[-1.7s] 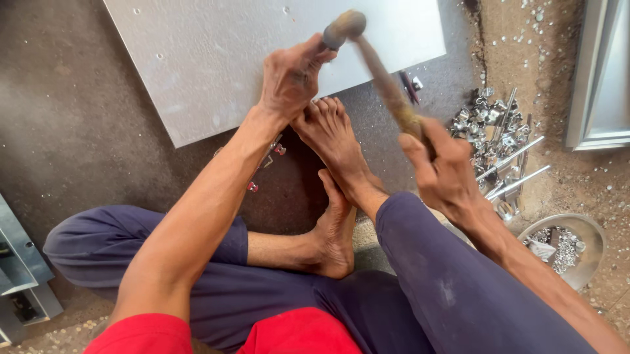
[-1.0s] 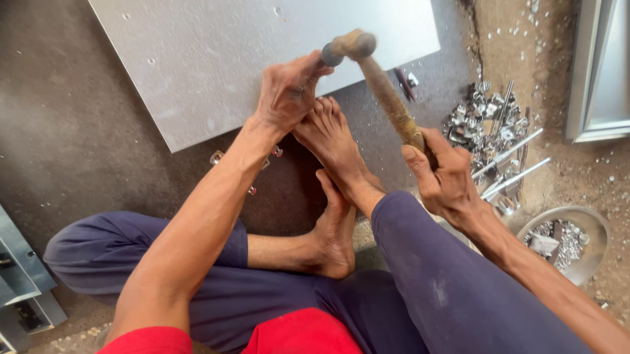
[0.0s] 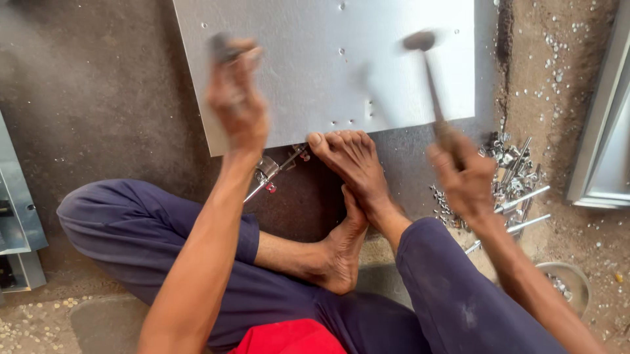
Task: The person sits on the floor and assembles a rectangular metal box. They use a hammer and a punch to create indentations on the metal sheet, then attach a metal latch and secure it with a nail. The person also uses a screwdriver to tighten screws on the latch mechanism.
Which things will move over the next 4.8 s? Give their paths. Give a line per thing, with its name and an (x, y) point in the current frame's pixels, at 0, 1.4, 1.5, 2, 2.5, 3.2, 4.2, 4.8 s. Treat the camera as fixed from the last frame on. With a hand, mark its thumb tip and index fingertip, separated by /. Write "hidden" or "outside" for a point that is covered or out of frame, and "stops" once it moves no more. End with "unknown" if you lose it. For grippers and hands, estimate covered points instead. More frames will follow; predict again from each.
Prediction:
wooden-handled hammer: (433, 93) (450, 76) (451, 84) (395, 78) (451, 80) (407, 85) (429, 190) (425, 182)
steel punch: (224, 51) (337, 32) (338, 34) (341, 36) (361, 27) (358, 33) (308, 182) (348, 217)
latch bolt rod with red hasp: (271, 177) (271, 177) (271, 177) (271, 177) (271, 177) (271, 177) (271, 177) (295, 175)
left hand: (239, 58)/(247, 43) (337, 43)/(340, 30) (338, 43)/(341, 30) (339, 44)/(337, 32) (357, 40)/(362, 22) (356, 39)/(357, 24) (317, 194)/(310, 182) (281, 188)/(262, 153)
right hand: (437, 150)/(446, 133) (440, 148)/(445, 144) (436, 147)/(443, 135) (425, 136)/(431, 138) (452, 143)/(455, 134) (430, 133)/(434, 123) (443, 222)/(453, 205) (481, 170)/(479, 160)

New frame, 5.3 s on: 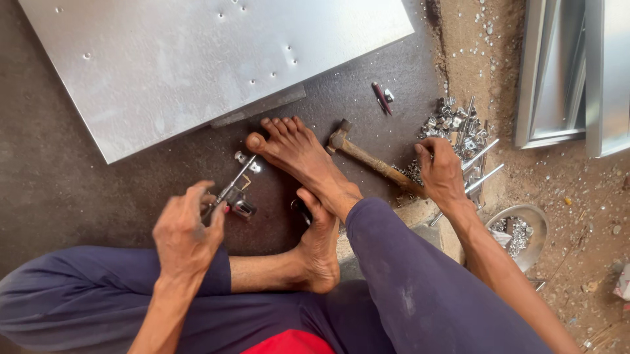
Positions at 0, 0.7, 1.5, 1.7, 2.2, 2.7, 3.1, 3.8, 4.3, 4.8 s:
rectangular sheet-metal box panel: (212, 34) (212, 34) (212, 34) (212, 34) (212, 34) (212, 34) (212, 34) outside (214, 37) (185, 6)
latch bolt rod with red hasp: (229, 189) (199, 192) (185, 204) stops
small steel bolt guide bracket: hidden (142, 207) (296, 140) (296, 144) (298, 156) (265, 82) (266, 79) hidden hidden hidden
rectangular steel anvil block: (260, 107) (260, 107) (260, 107) (260, 107) (260, 107) (260, 107) (260, 107) (260, 107) (267, 109) (274, 111)
left hand: (219, 209)/(208, 189) (146, 216)/(135, 191) (295, 163)/(298, 146) (296, 171)/(296, 153) (292, 179)/(291, 161) (251, 83)/(253, 79) (253, 81)/(246, 73) (70, 206)/(38, 140) (259, 100)/(281, 105) (218, 69)/(228, 71)
right hand: (419, 149)/(423, 148) (422, 160)/(424, 156) (317, 157)/(319, 153) (305, 161)/(310, 155) (305, 153)/(301, 145) (276, 70)/(280, 64) (274, 66)/(271, 52) (249, 54)/(263, 43) (264, 70)/(262, 81) (265, 141)/(265, 83)

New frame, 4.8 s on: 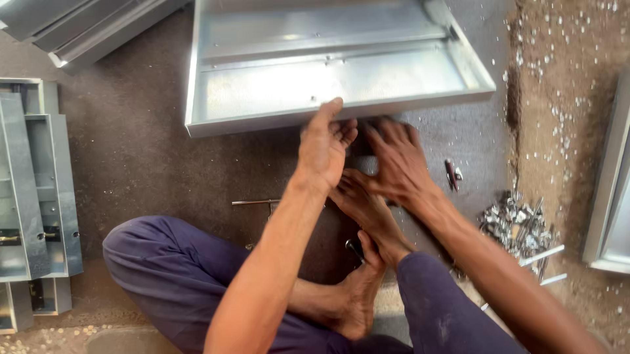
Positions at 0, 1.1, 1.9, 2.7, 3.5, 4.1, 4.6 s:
wooden-handled hammer: (424, 208) (424, 208) (373, 176) (521, 225) (440, 84) (440, 148) (400, 164)
rectangular sheet-metal box panel: (330, 54) (307, 80) (303, 91) (311, 91) (342, 70) (360, 80) (357, 76)
rectangular steel anvil block: (362, 143) hidden hidden hidden (363, 130) stops
left hand: (335, 101)/(338, 104) (322, 152)/(320, 149) (317, 153)/(316, 149) (321, 156)/(317, 148) (344, 138)/(336, 129) (342, 141)/(322, 122) (340, 143)/(320, 124)
right hand: (349, 164)/(364, 119) (408, 126)/(409, 134) (323, 188)/(312, 171) (325, 188)/(317, 174) (404, 140)/(429, 136) (337, 186)/(329, 173) (333, 192)/(325, 177)

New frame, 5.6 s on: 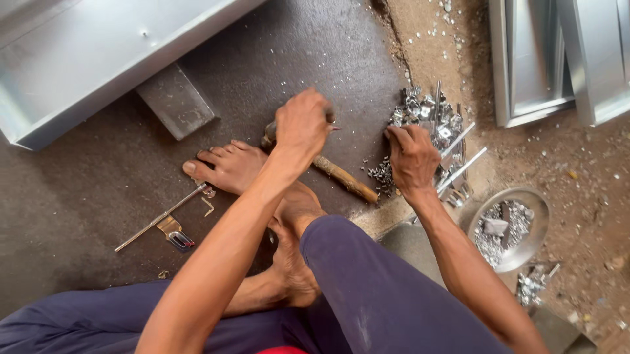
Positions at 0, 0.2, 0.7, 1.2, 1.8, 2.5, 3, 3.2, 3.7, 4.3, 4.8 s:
rectangular sheet-metal box panel: (89, 34) (89, 34) (89, 34) (89, 34) (89, 34) (89, 34) (89, 34) (89, 34) (89, 34) outside outside
small steel latch catch with red film: (322, 124) (318, 129) (316, 119) (316, 133) (310, 146) (300, 145) (290, 163) (274, 161) (267, 160) (110, 42) outside
maroon pen-shaped tool: (332, 126) (322, 130) hidden hidden (287, 129) stops
left hand: (325, 117)/(323, 116) (318, 128)/(316, 124) (314, 125)/(314, 107) (315, 147)/(308, 127) (303, 152)/(303, 137) (293, 154)/(295, 135) (278, 167)/(275, 139) (261, 160)/(262, 130) (235, 156)/(235, 132) outside outside
right hand: (386, 133)/(390, 131) (381, 150)/(381, 143) (372, 149)/(369, 144) (324, 147)/(323, 136) (322, 155)/(322, 141) (323, 151)/(317, 144) (297, 154)/(291, 143) (288, 152)/(284, 141) (275, 155)/(270, 131) (142, 66)/(147, 39) outside

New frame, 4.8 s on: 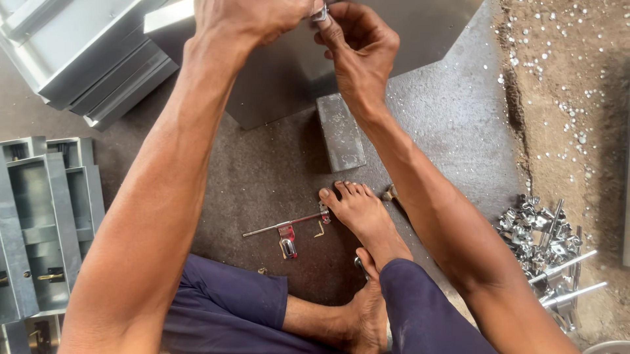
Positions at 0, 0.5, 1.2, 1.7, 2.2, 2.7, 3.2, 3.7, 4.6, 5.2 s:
wooden-handled hammer: (391, 197) (391, 197) (391, 197) (391, 197) (405, 212) (395, 187) (396, 182) (444, 233) (426, 230) (426, 230)
rectangular sheet-metal box panel: (315, 49) (323, 59) (353, 101) (342, 109) (348, 104) (357, 111) (360, 113) (353, 109) (362, 79) (351, 88)
left hand: outside/(286, 20) (320, 49)/(291, 22) (335, 148)/(338, 145) (339, 190)/(342, 188) (337, 185)/(344, 171) (340, 183)/(342, 169) (339, 181)/(341, 169) (340, 181)/(344, 176) (332, 127)/(330, 131) (258, 101)/(241, 102)
right hand: (325, 19)/(329, 11) (339, 64)/(350, 43) (378, 144)/(376, 143) (402, 175)/(427, 164) (429, 248)/(443, 233) (412, 224)/(410, 228) (426, 223)/(424, 215) (458, 260)/(466, 264) (362, 145)/(369, 125) (390, 150)/(373, 142)

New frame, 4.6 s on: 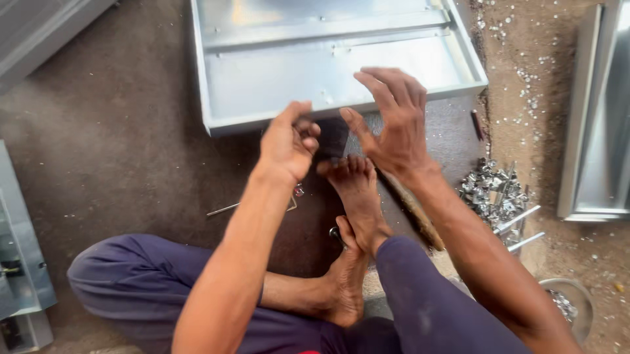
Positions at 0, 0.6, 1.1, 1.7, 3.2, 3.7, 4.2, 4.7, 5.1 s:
wooden-handled hammer: (406, 204) (406, 204) (409, 193) (377, 155) (403, 176) (403, 176) (403, 176) (403, 176) hidden
rectangular sheet-metal box panel: (335, 44) (323, 56) (311, 54) (320, 59) (245, 9) (329, 73) (349, 99) (360, 104) (360, 104)
latch bolt rod with red hasp: (234, 207) (234, 207) (234, 207) (234, 207) (234, 207) (234, 207) (234, 207) (260, 184) (249, 189)
left hand: (302, 101)/(300, 105) (213, 72)/(189, 72) (250, 106)/(229, 94) (251, 109)/(229, 100) (294, 123)/(270, 106) (245, 174)/(255, 181) (286, 211)/(282, 199) (247, 185)/(245, 176) (250, 185)/(258, 168)
right hand: (338, 120)/(347, 98) (367, 125)/(349, 117) (330, 177)/(322, 154) (330, 170)/(322, 149) (376, 204)/(378, 190) (418, 187)/(406, 188) (444, 185)/(435, 205) (463, 219)/(465, 213) (453, 231)/(456, 222)

